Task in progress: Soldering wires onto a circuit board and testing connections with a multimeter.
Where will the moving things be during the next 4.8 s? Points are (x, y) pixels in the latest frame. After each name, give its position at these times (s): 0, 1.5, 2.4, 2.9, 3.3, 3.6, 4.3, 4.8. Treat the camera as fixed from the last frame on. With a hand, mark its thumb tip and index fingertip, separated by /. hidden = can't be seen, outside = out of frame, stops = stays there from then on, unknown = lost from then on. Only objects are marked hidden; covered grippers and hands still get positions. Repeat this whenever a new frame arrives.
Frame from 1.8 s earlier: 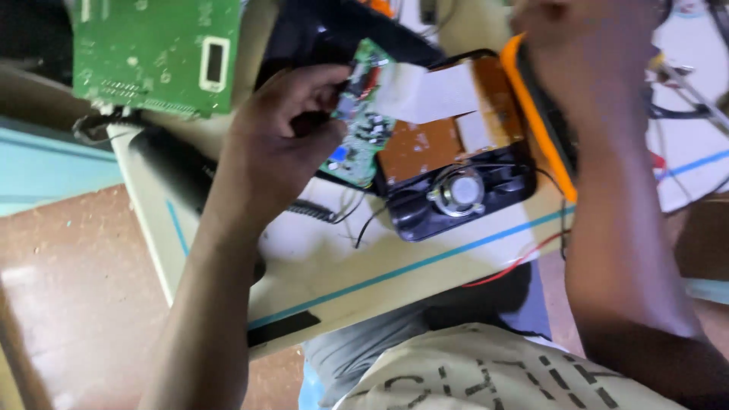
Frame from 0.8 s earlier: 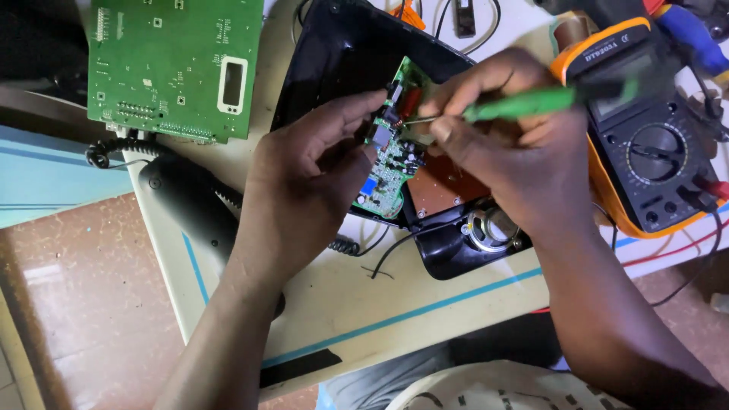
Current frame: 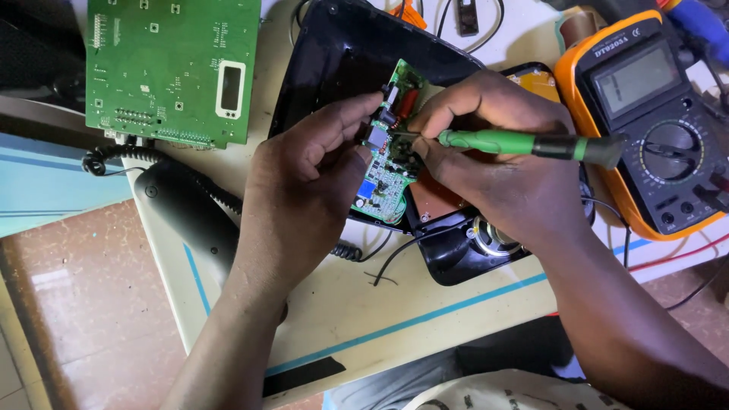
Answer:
green and black screwdriver: (510, 142) (512, 142) (511, 145) (507, 158) (503, 172) (498, 183) (509, 160) (512, 151)
right hand: (416, 138)/(427, 135) (420, 140)/(431, 137) (417, 140)/(428, 137) (435, 145)/(428, 142) (422, 153)/(428, 149) (418, 156)/(427, 157) (429, 146)/(438, 144) (417, 146)/(439, 139)

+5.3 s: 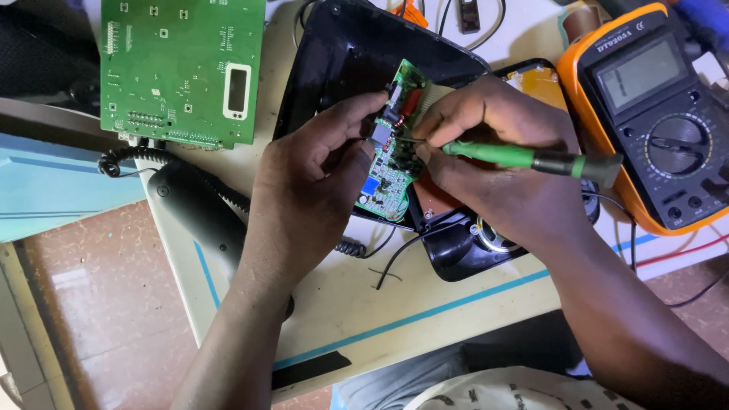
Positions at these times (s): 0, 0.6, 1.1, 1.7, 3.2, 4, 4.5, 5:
green and black screwdriver: (510, 156) (510, 151) (514, 151) (506, 165) (458, 286) (340, 235) stops
left hand: (363, 147)/(387, 95) (367, 145)/(390, 95) (364, 147)/(390, 97) (362, 149)/(388, 97) (365, 288)/(365, 302) (314, 307)/(334, 303) (397, 212)/(409, 200) (347, 159)/(328, 164)
right hand: (421, 144)/(439, 143) (418, 146)/(440, 139) (419, 144)/(439, 140) (428, 147)/(441, 147) (502, 339)/(480, 302) (657, 203)/(623, 176) outside outside

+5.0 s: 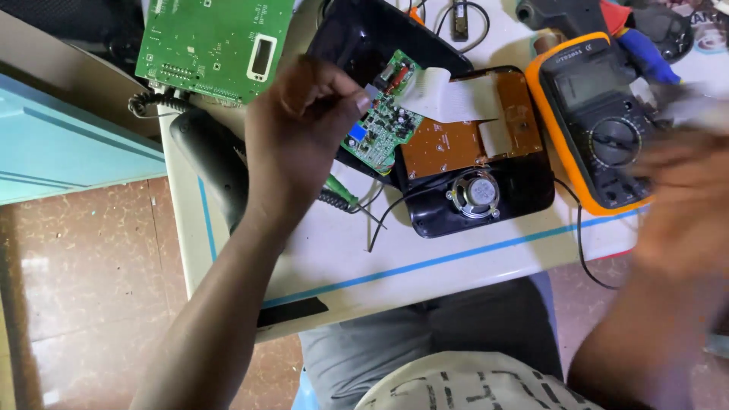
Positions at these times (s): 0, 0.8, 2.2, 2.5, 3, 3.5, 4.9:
small green circuit board: (385, 114) (395, 126) stops
white-handled soldering iron: (697, 108) (508, 132) (504, 139) (495, 147) (504, 147) (499, 148) (497, 142)
left hand: (364, 98)/(350, 97) (362, 116)/(363, 125) (366, 116)/(368, 120) stops
right hand: (674, 100)/(686, 83) (534, 130)/(539, 124) (523, 137)/(532, 134) (507, 154)/(518, 148) (524, 154)/(534, 150) (520, 155)/(525, 152) (517, 142)/(528, 134)

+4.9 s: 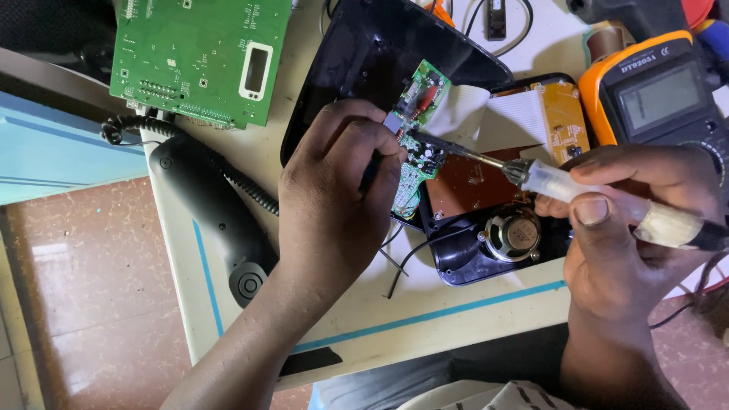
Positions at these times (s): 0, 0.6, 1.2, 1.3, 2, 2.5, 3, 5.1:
small green circuit board: (417, 138) (417, 138) (418, 135) (418, 135) (425, 133) (433, 130) (436, 127) (405, 163)
white-handled soldering iron: (556, 184) (555, 185) (562, 183) (565, 182) (582, 202) (588, 204) (583, 203) hidden
left hand: (389, 149)/(392, 157) (385, 152)/(390, 157) (389, 153)/(389, 157) (388, 153)/(390, 157) (380, 164)/(391, 168) (396, 166)/(409, 169) (398, 162)/(410, 168) (379, 206)/(380, 155)
right hand: (589, 194)/(596, 173) (589, 197)/(595, 178) (602, 189)/(605, 172) (608, 184)/(599, 174) (643, 217)/(643, 218) (640, 215)/(609, 224) (636, 213)/(616, 233) unknown

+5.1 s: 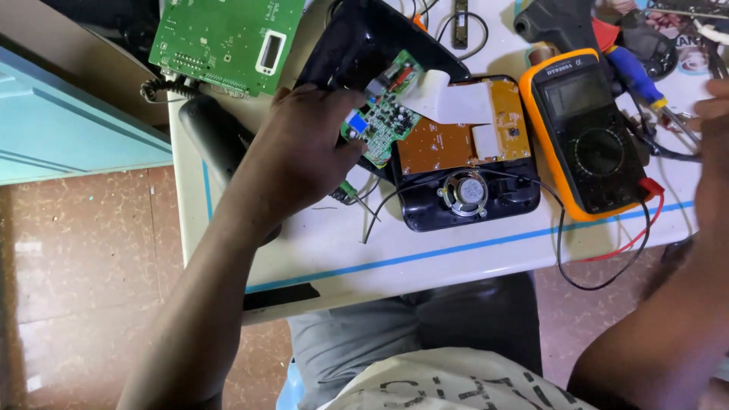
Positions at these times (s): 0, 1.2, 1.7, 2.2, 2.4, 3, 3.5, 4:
small green circuit board: (383, 110) (432, 127) (437, 125) (437, 127) (437, 126) (410, 86) (394, 89) (396, 91)
left hand: (361, 143)/(365, 105) (392, 187)/(403, 120) (411, 194)/(411, 126) (410, 192)/(412, 130) (410, 191)/(413, 131) (375, 122)/(387, 111) (346, 121)/(374, 88) (341, 118)/(378, 92)

